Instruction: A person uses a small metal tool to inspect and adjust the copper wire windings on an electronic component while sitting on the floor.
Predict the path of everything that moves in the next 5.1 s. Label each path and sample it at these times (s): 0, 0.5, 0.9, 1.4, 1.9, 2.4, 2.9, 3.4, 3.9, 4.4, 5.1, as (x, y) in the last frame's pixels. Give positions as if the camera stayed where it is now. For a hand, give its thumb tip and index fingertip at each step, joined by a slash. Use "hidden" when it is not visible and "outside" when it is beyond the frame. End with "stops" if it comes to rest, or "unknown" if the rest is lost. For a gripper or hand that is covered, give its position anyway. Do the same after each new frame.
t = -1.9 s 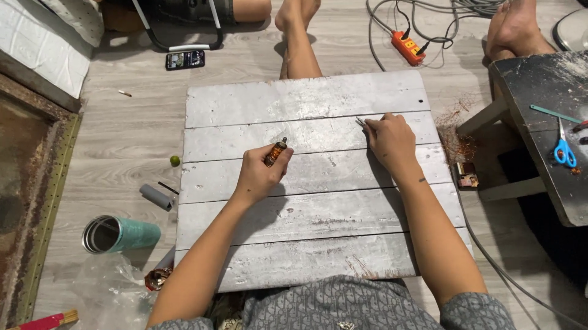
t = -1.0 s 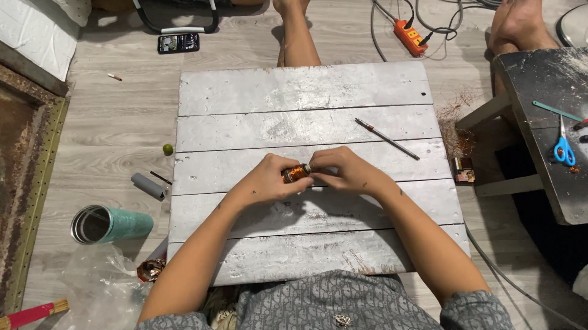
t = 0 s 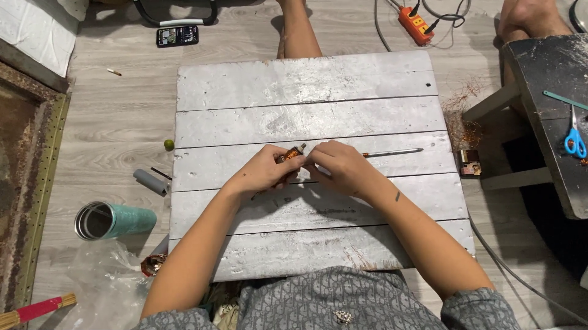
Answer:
copper-wound motor armature: (287, 158) (270, 142) (237, 133) (233, 134) (253, 128) (283, 154) (300, 187) (293, 165) (287, 154) (259, 137) (221, 129)
thin metal rod tool: (388, 153) (348, 150) (358, 138) (374, 117) (366, 114) (377, 142) (377, 142) (377, 142) (377, 142) (343, 138) (362, 116)
left hand: (306, 158)/(292, 177) (283, 131)/(281, 151) (238, 102)/(245, 121) (225, 100)/(236, 117) (269, 117)/(267, 143) (305, 155)/(286, 169) (315, 196)/(292, 202) (306, 173)/(289, 182) (305, 157)/(293, 174) (272, 122)/(269, 144) (224, 98)/(230, 120)
right hand: (309, 164)/(314, 166) (351, 151)/(349, 149) (349, 140)/(344, 137) (366, 112)/(360, 108) (370, 115)/(368, 110) (308, 162)/(305, 158) (312, 168)/(311, 168) (308, 167)/(314, 166) (310, 161)/(310, 160) (353, 143)/(346, 135) (363, 121)/(366, 116)

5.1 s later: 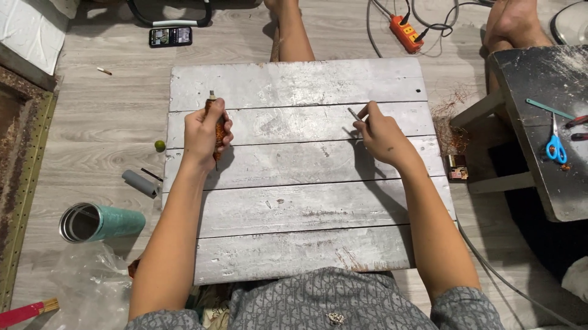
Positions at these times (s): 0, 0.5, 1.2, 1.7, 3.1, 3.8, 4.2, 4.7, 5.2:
copper-wound motor armature: (218, 129) (232, 127) (280, 161) (285, 175) (259, 139) (215, 131) (204, 127) (221, 123) (280, 157)
thin metal rod tool: (358, 119) (349, 131) (369, 140) (369, 140) (343, 140) (353, 127) (363, 109) (358, 117) (373, 136)
left hand: (221, 97)/(226, 120) (245, 112)/(244, 137) (296, 169)/(285, 180) (303, 186)/(282, 194) (274, 131)/(267, 153) (218, 98)/(223, 118) (202, 93)/(209, 113) (237, 107)/(238, 132) (299, 159)/(284, 172)
right hand: (358, 124)/(361, 119) (353, 124)/(364, 128) (300, 167)/(306, 172) (296, 169)/(301, 169) (349, 140)/(345, 136) (351, 129)/(344, 116) (367, 113)/(368, 109) (370, 126)/(369, 120) (306, 160)/(301, 166)

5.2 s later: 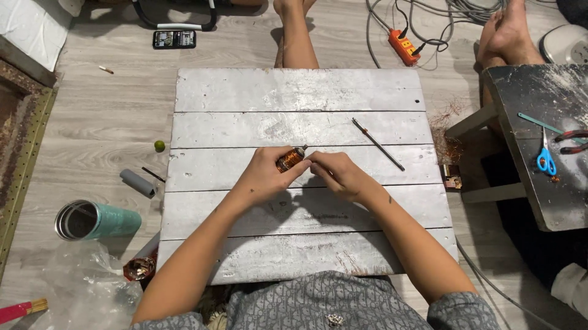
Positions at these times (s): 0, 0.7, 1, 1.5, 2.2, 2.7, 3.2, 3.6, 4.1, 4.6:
copper-wound motor armature: (288, 160) (298, 176) (290, 164) (285, 159) (291, 164) (283, 156) (270, 153) (287, 160) (272, 153) (295, 192)
left hand: (308, 163)/(292, 175) (305, 182)/(290, 190) (303, 171)/(287, 179) (299, 162)/(288, 170) (299, 170)/(286, 173) (298, 163)/(288, 175) (288, 148)/(280, 165) (300, 167)/(290, 181) (288, 146)/(282, 160) (308, 204)/(290, 210)
right hand: (313, 164)/(307, 170) (304, 168)/(306, 167) (307, 161)/(304, 159) (315, 150)/(309, 148) (307, 165)/(300, 145) (311, 162)/(311, 162) (314, 153)/(307, 161) (307, 168)/(302, 162) (324, 145)/(316, 143) (310, 164)/(304, 166)

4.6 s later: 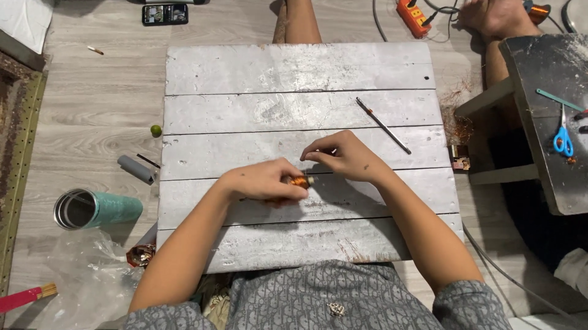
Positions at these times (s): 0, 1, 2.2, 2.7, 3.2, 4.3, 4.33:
copper-wound motor armature: (294, 182) (283, 163) (303, 195) (287, 156) (290, 168) (286, 152) (286, 152)
left hand: (308, 196)/(289, 201) (298, 183)/(285, 186) (312, 209)/(298, 208) (305, 170)/(291, 175) (304, 187)/(291, 189) (304, 167)/(286, 175) (304, 166)/(285, 175)
right hand: (310, 153)/(303, 155) (305, 159)/(304, 168) (311, 162)/(307, 161) (307, 163)/(305, 164) (309, 161)/(306, 167) (305, 165)/(299, 165) (305, 164)/(299, 164)

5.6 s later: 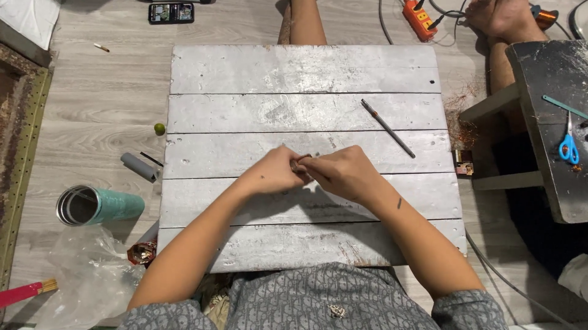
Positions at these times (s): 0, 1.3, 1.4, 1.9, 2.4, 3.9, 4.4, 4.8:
copper-wound motor armature: (299, 165) (298, 155) (290, 152) (293, 181) (296, 160) (294, 153) (282, 139) (255, 129)
thin metal rod tool: (388, 128) (388, 128) (388, 128) (388, 128) (388, 128) (388, 128) (336, 150) (342, 136)
left hand: (311, 182)/(299, 184) (308, 170)/(293, 175) (305, 166)/(287, 170) (301, 196)/(284, 197) (305, 175)/(290, 177) (309, 147)/(298, 164) (296, 129)/(290, 151) (264, 102)/(267, 123)
right hand: (308, 162)/(299, 161) (309, 163)/(303, 163) (309, 162)/(300, 161) (308, 162)/(305, 161) (306, 167)/(313, 173) (308, 151)/(302, 137) (313, 146)/(306, 124) (325, 134)/(325, 122)

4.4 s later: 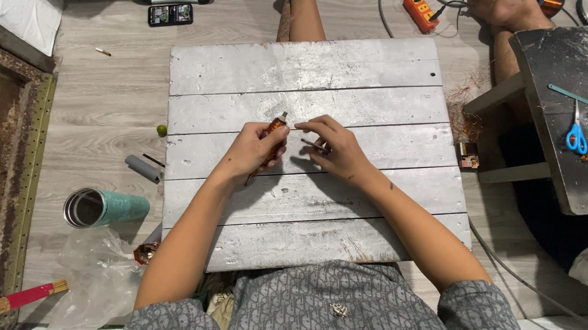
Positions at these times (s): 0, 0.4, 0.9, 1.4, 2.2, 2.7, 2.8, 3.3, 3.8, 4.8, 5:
copper-wound motor armature: (273, 138) (245, 129) (208, 114) (183, 108) (275, 142) (285, 155) (296, 173) (288, 144) (288, 143) (287, 150) (277, 142)
thin metal rod tool: (321, 148) (330, 133) (346, 129) (360, 126) (389, 122) (389, 122) (389, 122) (389, 122) (389, 122) (389, 122) (311, 156)
left hand: (287, 128)/(281, 149) (253, 101)/(258, 123) (203, 79)/(215, 98) (172, 69)/(189, 90) (291, 142)/(281, 155) (302, 162)/(291, 171) (310, 180)/(295, 187) (298, 158)/(288, 161) (294, 154)/(284, 154) (307, 155)/(287, 175) (297, 145)/(282, 168)
right hand: (306, 144)/(298, 122) (318, 131)/(317, 120) (333, 131)/(329, 124) (355, 126)/(349, 123) (298, 156)/(294, 153) (317, 156)/(307, 159) (316, 153)/(310, 155) (312, 157)/(314, 167) (314, 158)/(313, 163) (304, 155)/(309, 160) (302, 160)/(304, 158)

